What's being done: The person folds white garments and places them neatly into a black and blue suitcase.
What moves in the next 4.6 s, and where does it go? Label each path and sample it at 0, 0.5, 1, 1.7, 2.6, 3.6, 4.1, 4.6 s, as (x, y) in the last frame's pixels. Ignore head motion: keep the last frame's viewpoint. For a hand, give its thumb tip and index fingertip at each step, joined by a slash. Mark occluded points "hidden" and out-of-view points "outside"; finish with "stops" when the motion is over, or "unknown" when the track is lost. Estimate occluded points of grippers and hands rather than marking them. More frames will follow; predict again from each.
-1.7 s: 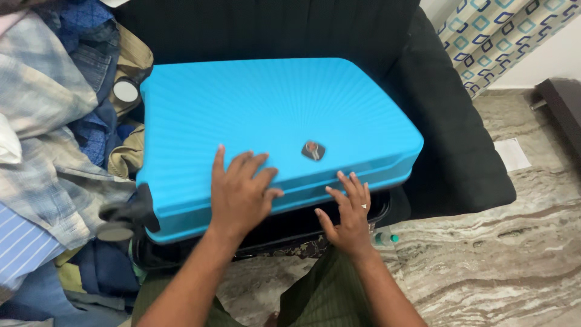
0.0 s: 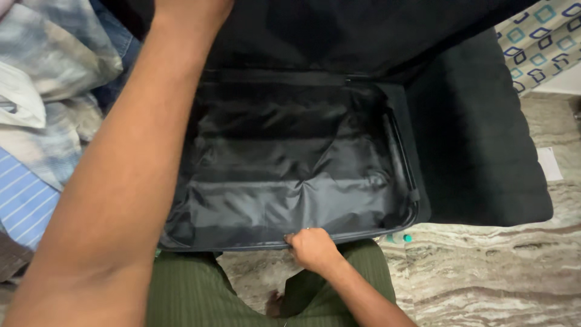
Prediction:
blue and black suitcase: (290, 127) (298, 148) (295, 143) (236, 175) stops
white tank top: (20, 98) (20, 98) (20, 98) (20, 98) outside (27, 139) (111, 179) (209, 174)
right hand: (293, 249)/(288, 240) (309, 276)/(298, 263) (299, 272)/(290, 257) (283, 247)/(277, 239) (205, 270)/(203, 265) (210, 241)/(214, 212) (282, 213)/(278, 206) (353, 188)/(347, 195)

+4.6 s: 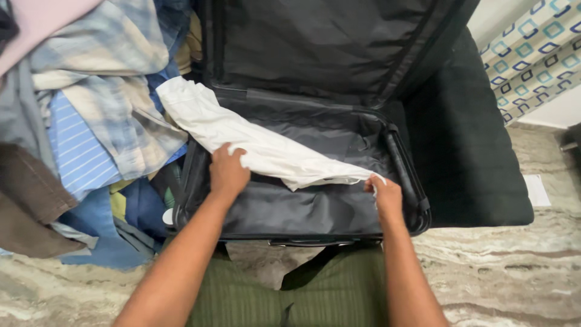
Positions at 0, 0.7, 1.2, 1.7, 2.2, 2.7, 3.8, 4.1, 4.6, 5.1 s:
white tank top: (259, 147) (299, 150) (307, 157) (289, 155) (294, 168) (300, 169) (303, 177) (304, 178) (307, 176) (309, 157)
left hand: (247, 167)/(245, 151) (245, 171)/(239, 150) (234, 144)/(234, 135) (195, 129)/(192, 119) (231, 166)/(232, 152) (237, 148)/(237, 145) (229, 140)/(226, 142) (231, 142)/(229, 145) (250, 171)/(245, 156) (238, 126)/(238, 121)
right hand: (373, 176)/(368, 183) (374, 185)/(388, 168) (355, 204)/(360, 187) (386, 181)/(385, 175) (380, 186)/(387, 168) (345, 203)/(343, 182) (378, 181)/(381, 174) (328, 200)/(325, 191) (338, 186)/(335, 182) (396, 151)/(391, 149)

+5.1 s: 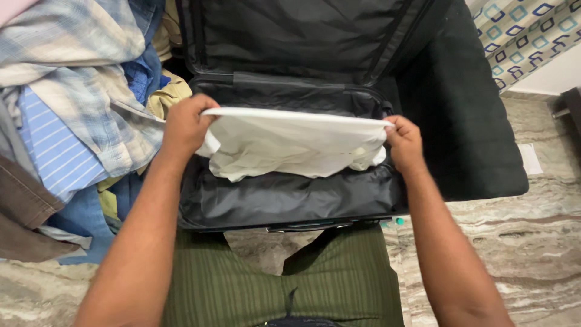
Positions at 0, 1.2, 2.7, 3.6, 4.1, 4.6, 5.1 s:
white tank top: (295, 141) (291, 120) (280, 132) (287, 147) (280, 143) (285, 168) (289, 158)
left hand: (217, 114)/(216, 109) (174, 64)/(180, 52) (204, 180)/(205, 172) (219, 181)/(218, 179) (207, 177)/(208, 179) (208, 193)/(210, 193) (220, 141)/(218, 139)
right hand: (385, 127)/(380, 126) (406, 137)/(404, 128) (377, 173)/(373, 169) (349, 211)/(346, 189) (364, 174)/(360, 169) (381, 186)/(375, 188) (370, 157)/(370, 152)

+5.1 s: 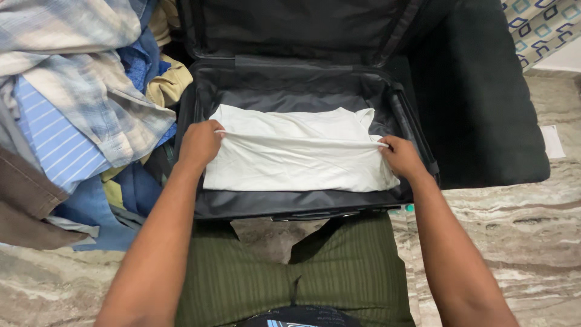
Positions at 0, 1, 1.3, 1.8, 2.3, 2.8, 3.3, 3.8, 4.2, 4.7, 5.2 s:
white tank top: (295, 150) (298, 146) (298, 137) (296, 139) (293, 134) (295, 126) (270, 129) (271, 131) (269, 132) (276, 130) (274, 133)
left hand: (224, 133)/(222, 131) (218, 121)/(226, 115) (232, 125)/(227, 108) (241, 138)/(232, 118) (236, 144)/(220, 131) (219, 116)/(226, 107) (183, 128)/(183, 113) (187, 131)/(184, 119) (186, 131)/(181, 113) (186, 129)/(184, 116) (188, 131)/(185, 119)
right hand: (381, 149)/(380, 143) (372, 123)/(372, 121) (367, 117)/(368, 114) (361, 120)/(362, 115) (334, 139)/(342, 115) (314, 170)/(313, 144) (348, 138)/(356, 125) (372, 124)/(369, 125) (377, 141)/(380, 127) (384, 119)/(388, 115) (385, 118)/(386, 109)

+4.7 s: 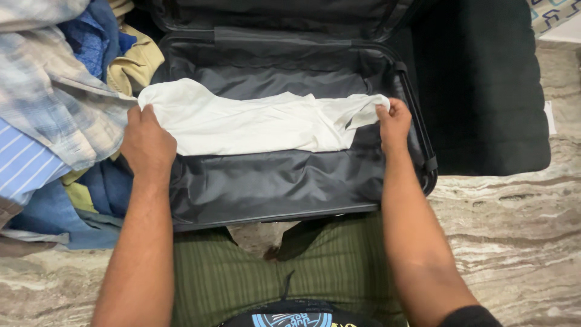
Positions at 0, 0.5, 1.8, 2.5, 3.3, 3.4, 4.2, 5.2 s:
white tank top: (259, 122) (256, 124) (274, 117) (304, 150) (288, 147) (287, 147) (277, 146) (268, 147)
left hand: (155, 125)/(151, 110) (157, 126)/(153, 112) (157, 128)/(149, 104) (189, 152)/(194, 148) (342, 163)/(339, 131) (342, 170)/(343, 136) (329, 149)/(328, 133) (320, 144)/(328, 125)
right hand: (378, 107)/(382, 103) (379, 104)/(380, 95) (419, 95)/(422, 88) (453, 137)/(448, 127) (441, 145)/(444, 130) (436, 146)/(438, 129) (390, 143)/(392, 123) (362, 156)/(377, 138)

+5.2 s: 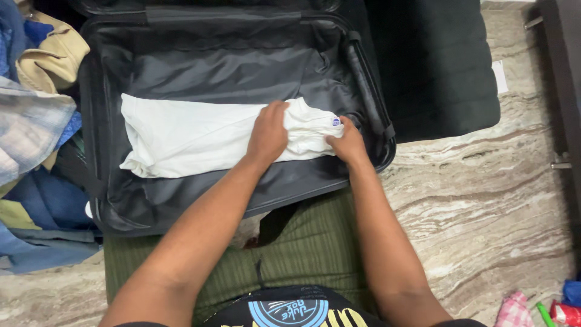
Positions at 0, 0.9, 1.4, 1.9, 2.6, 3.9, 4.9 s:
left hand: (281, 128)/(287, 106) (327, 168)/(322, 115) (298, 124)/(296, 110) (291, 131)/(296, 113) (277, 144)/(278, 136) (300, 187)/(310, 180) (311, 168)/(297, 132)
right hand: (328, 135)/(342, 115) (327, 123)/(324, 117) (326, 127)/(327, 114) (319, 123)/(318, 111) (326, 114)/(329, 124) (323, 113)/(329, 105) (308, 121)/(314, 100)

